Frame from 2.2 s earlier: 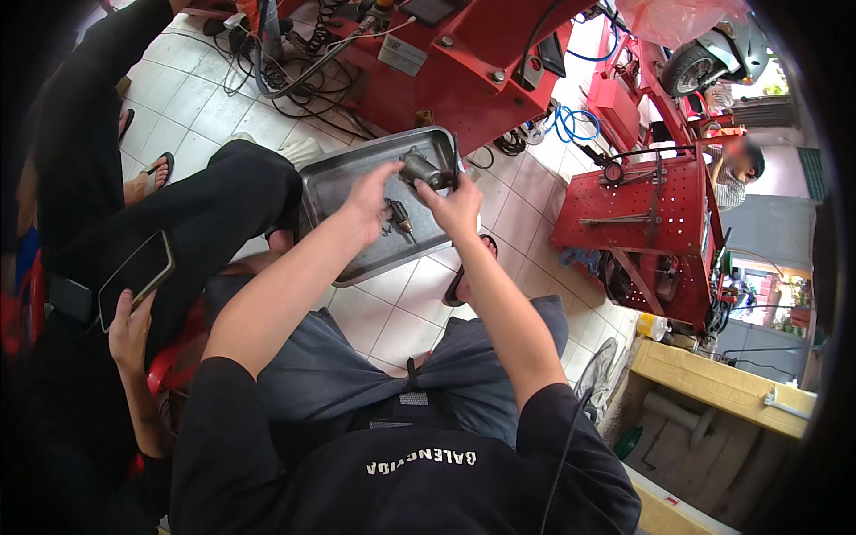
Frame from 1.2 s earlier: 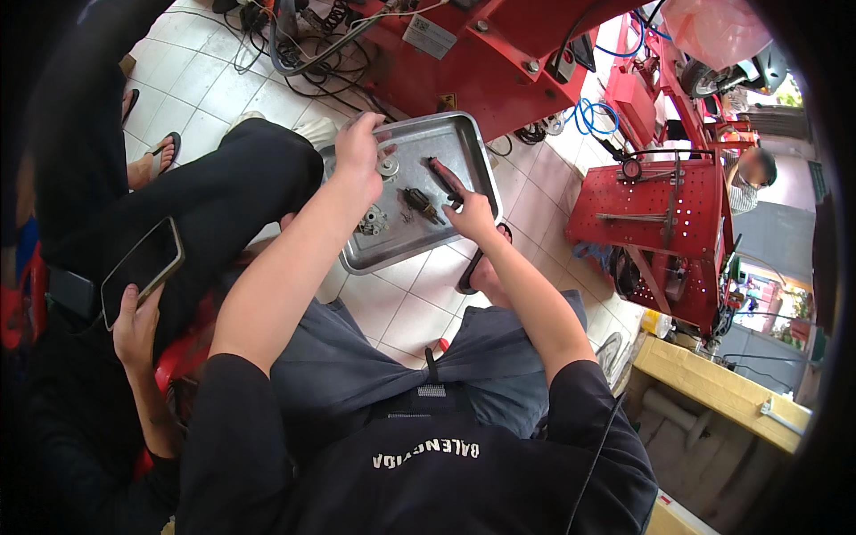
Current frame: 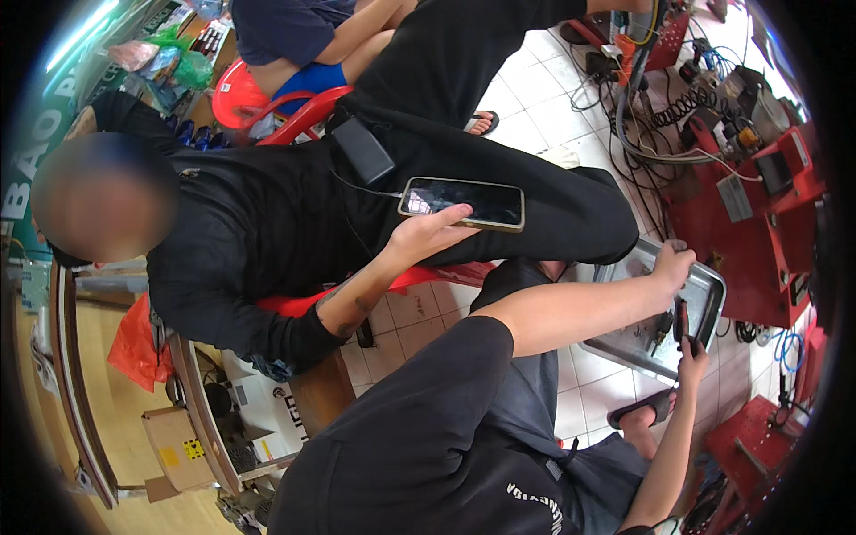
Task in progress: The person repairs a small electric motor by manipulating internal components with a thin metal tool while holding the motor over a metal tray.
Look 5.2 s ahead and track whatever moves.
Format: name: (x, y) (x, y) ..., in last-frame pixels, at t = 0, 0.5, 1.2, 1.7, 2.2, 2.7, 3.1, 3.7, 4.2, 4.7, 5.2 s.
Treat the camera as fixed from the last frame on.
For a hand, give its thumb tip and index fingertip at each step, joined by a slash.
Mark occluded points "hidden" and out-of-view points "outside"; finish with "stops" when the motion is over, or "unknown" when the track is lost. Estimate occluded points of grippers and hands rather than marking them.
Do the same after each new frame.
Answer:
motor armature with shaft: (663, 328) (663, 328) (663, 328) (663, 328) (684, 330) (686, 327) (683, 324) (682, 323) (684, 303) (678, 278) (670, 281)
long thin metal tool: (693, 345) (690, 354) (686, 370) (653, 360) (675, 346) (686, 340) (688, 338) (689, 340) (694, 314) (685, 276) (663, 319)
left hand: (693, 258)/(686, 248) (707, 267)/(705, 275) (683, 243)/(680, 246) (680, 249)/(676, 244) (682, 252)/(679, 254) (682, 250)/(681, 252) (684, 251)/(681, 254) (684, 249)/(681, 251) (684, 235)/(682, 238) stops

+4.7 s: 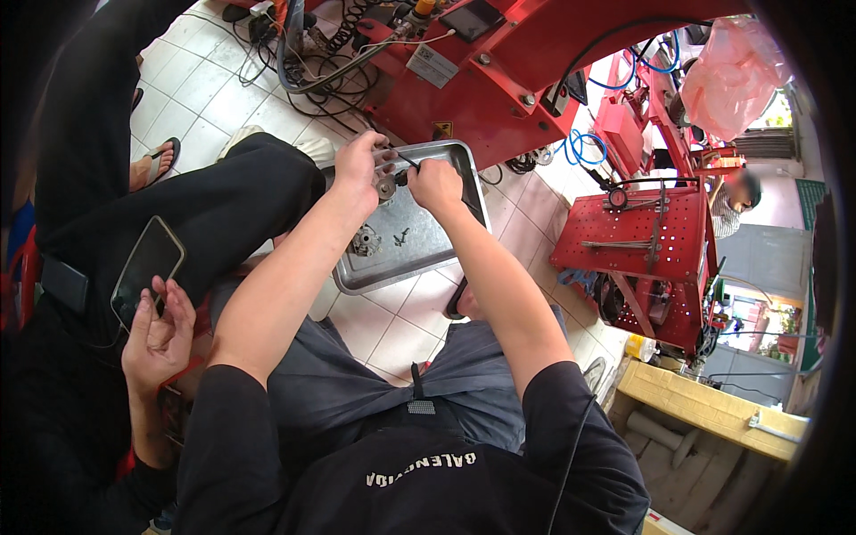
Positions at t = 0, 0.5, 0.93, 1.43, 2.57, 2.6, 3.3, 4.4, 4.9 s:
long thin metal tool: (419, 169) (427, 216) (431, 229) (576, 218) (566, 405) (555, 427) (516, 271) (438, 253) (446, 246)
left hand: (380, 135)/(380, 136) (380, 138)/(381, 138) (383, 139)/(385, 141) (388, 137)/(392, 142) (386, 137)/(388, 142) (388, 137)/(389, 142) (380, 144)/(384, 146) (373, 256)/(375, 228) (380, 208)/(373, 178)
right hand: (414, 170)/(425, 177) (425, 193)/(418, 197) (422, 207)/(418, 219) (570, 196)/(563, 205) (553, 401)/(545, 398) (545, 421)/(535, 418) (532, 247)/(518, 252) (439, 243)/(431, 234) (444, 231)/(436, 224)

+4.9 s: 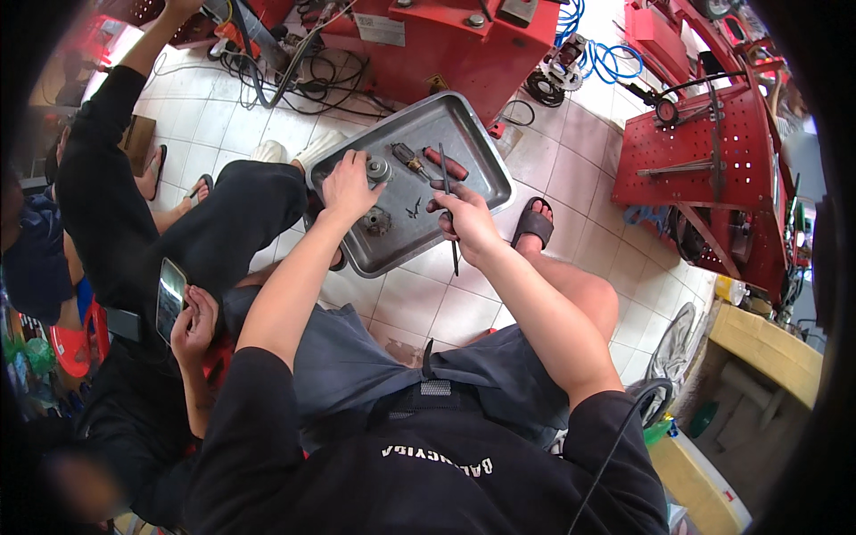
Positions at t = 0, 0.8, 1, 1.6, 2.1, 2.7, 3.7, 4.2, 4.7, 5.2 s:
cylindrical metal motor housing: (377, 170) (352, 146) (341, 129) (341, 177) (319, 155) (333, 163) (378, 206) (392, 195) (372, 181) (379, 183)
motor armature with shaft: (408, 159) (408, 159) (408, 159) (408, 159) (408, 159) (439, 152) (391, 204) (402, 198) (392, 187) (393, 193)
long thin metal tool: (449, 209) (436, 203) (446, 196) (452, 198) (437, 178) (493, 166) (439, 199) (442, 211) (418, 207) (415, 212)
left hand: (380, 185)/(364, 158) (317, 164)/(343, 143) (308, 151)/(345, 126) (308, 142)/(356, 145) (311, 121)/(329, 130) (331, 130)/(340, 138) (374, 164)/(384, 176) (395, 165)/(402, 171) (369, 143)/(378, 148) (369, 149)/(384, 159)
right hand: (439, 194)/(434, 187) (421, 199)/(416, 187) (431, 190)/(431, 178) (438, 204)/(443, 196) (424, 186)/(441, 181) (471, 160)/(477, 184) (421, 207)/(438, 220) (425, 213)/(438, 217) (418, 208)/(419, 205) (408, 218)/(424, 220)

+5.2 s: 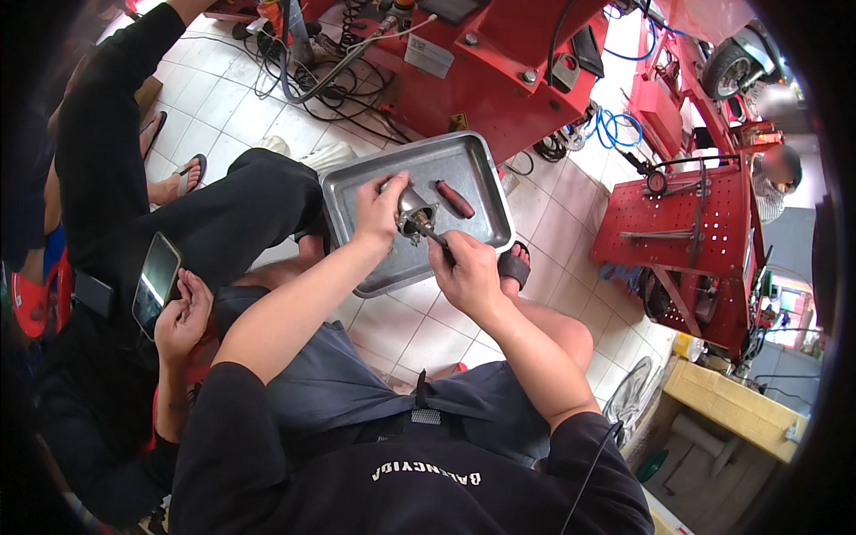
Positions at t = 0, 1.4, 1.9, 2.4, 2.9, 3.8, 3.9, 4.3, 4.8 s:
cylindrical metal motor housing: (411, 207) (396, 211) (401, 205) (314, 143) (364, 149) (409, 189) (407, 188) (406, 193) (414, 209)
motor armature with shaft: (420, 219) (412, 216) (417, 213) (314, 140) (363, 147) (444, 191) (444, 192) (438, 198) hidden
cast metal motor end cap: (377, 241) (377, 241) (377, 241) (377, 241) (379, 242) (488, 199) (480, 200) (474, 213) (457, 221)
long thin metal tool: (440, 242) (418, 234) (422, 228) (435, 237) (381, 236) (504, 215) (501, 213) (490, 215) (476, 219)
left hand: (403, 171)/(411, 184) (388, 174)/(400, 182) (386, 171)/(400, 180) (309, 127)/(332, 125) (343, 127)/(357, 127) (408, 156)/(413, 165) (408, 157)/(412, 165) (407, 165)/(403, 165) (415, 177)/(413, 184)
right hand: (432, 247)/(447, 251) (416, 241)/(433, 244) (421, 239)/(437, 239) (426, 244)/(437, 240) (386, 260)/(388, 222) (500, 239)/(476, 182) (486, 239)/(471, 179) (452, 247)/(470, 184) (446, 255)/(462, 195)

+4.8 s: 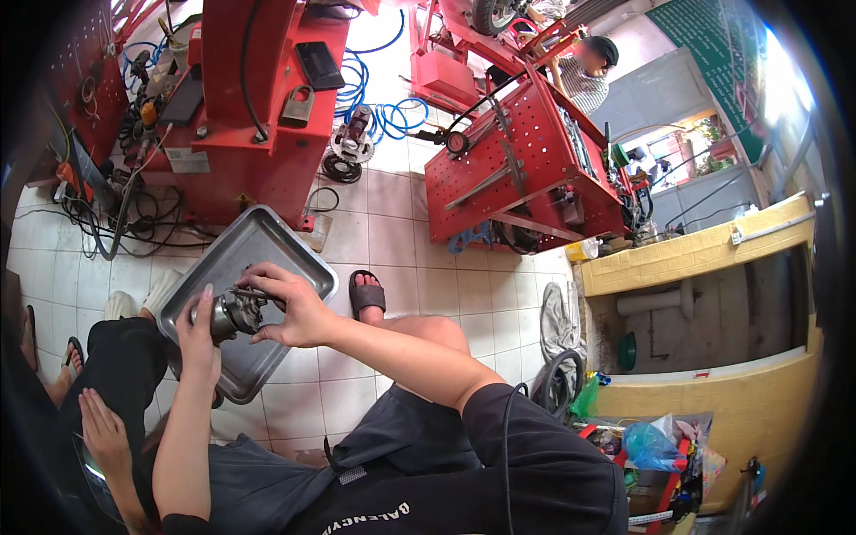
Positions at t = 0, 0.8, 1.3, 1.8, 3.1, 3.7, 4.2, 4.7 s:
cylindrical metal motor housing: (222, 316) (227, 319) (226, 310) (210, 309) (203, 308) (209, 306) stops
cast metal motor end cap: (247, 312) (240, 320) (236, 296) (218, 289) (209, 293) (214, 287) stops
long thin metal tool: (266, 297) (275, 309) (257, 222) hidden hidden hidden hidden (134, 158)
left hand: (205, 290)/(212, 294) (216, 290)/(228, 298) (207, 287)/(225, 285) (191, 288)/(211, 287) (186, 287)/(209, 285) (189, 286)/(208, 286) stops
right hand: (263, 342)/(241, 285) (260, 341)/(240, 293) (234, 232)/(238, 206) unknown

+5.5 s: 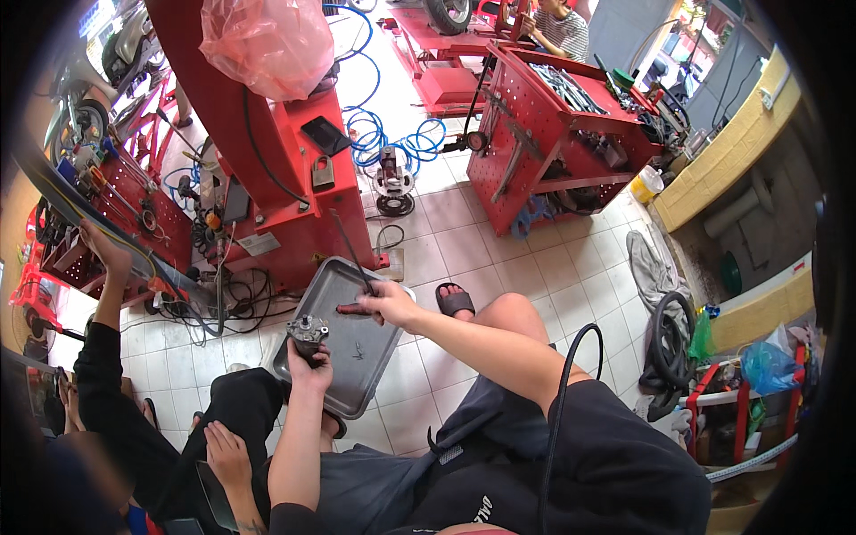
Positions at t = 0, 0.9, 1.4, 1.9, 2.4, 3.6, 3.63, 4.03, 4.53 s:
cylindrical metal motor housing: (306, 348) (321, 353) (322, 351) (311, 349) (329, 350) (322, 344) (323, 344) (317, 344) (288, 342)
cast metal motor end cap: (308, 329) (325, 338) (324, 335) (314, 331) (346, 339) (332, 335) (331, 335) (325, 334) (283, 330)
long thin metal tool: (361, 272) (360, 314) (167, 230) (291, 295) (323, 315) (332, 309) (329, 309) (321, 311) (363, 307)
left hand: (289, 334)/(311, 330) (299, 334)/(316, 330) (301, 336)/(313, 333) (292, 337)/(309, 329) (309, 337)/(328, 328) (302, 341)/(319, 319) (301, 340)/(319, 319) (307, 325)/(322, 319) (260, 321)/(277, 319)
right hand: (356, 295)/(357, 301) (352, 325)/(361, 328) (160, 245)/(152, 260) (316, 352)/(309, 295) (350, 364)/(341, 322) (348, 354)/(335, 315) (347, 354)/(335, 315) (336, 354)/(328, 317) (354, 316)/(361, 316)

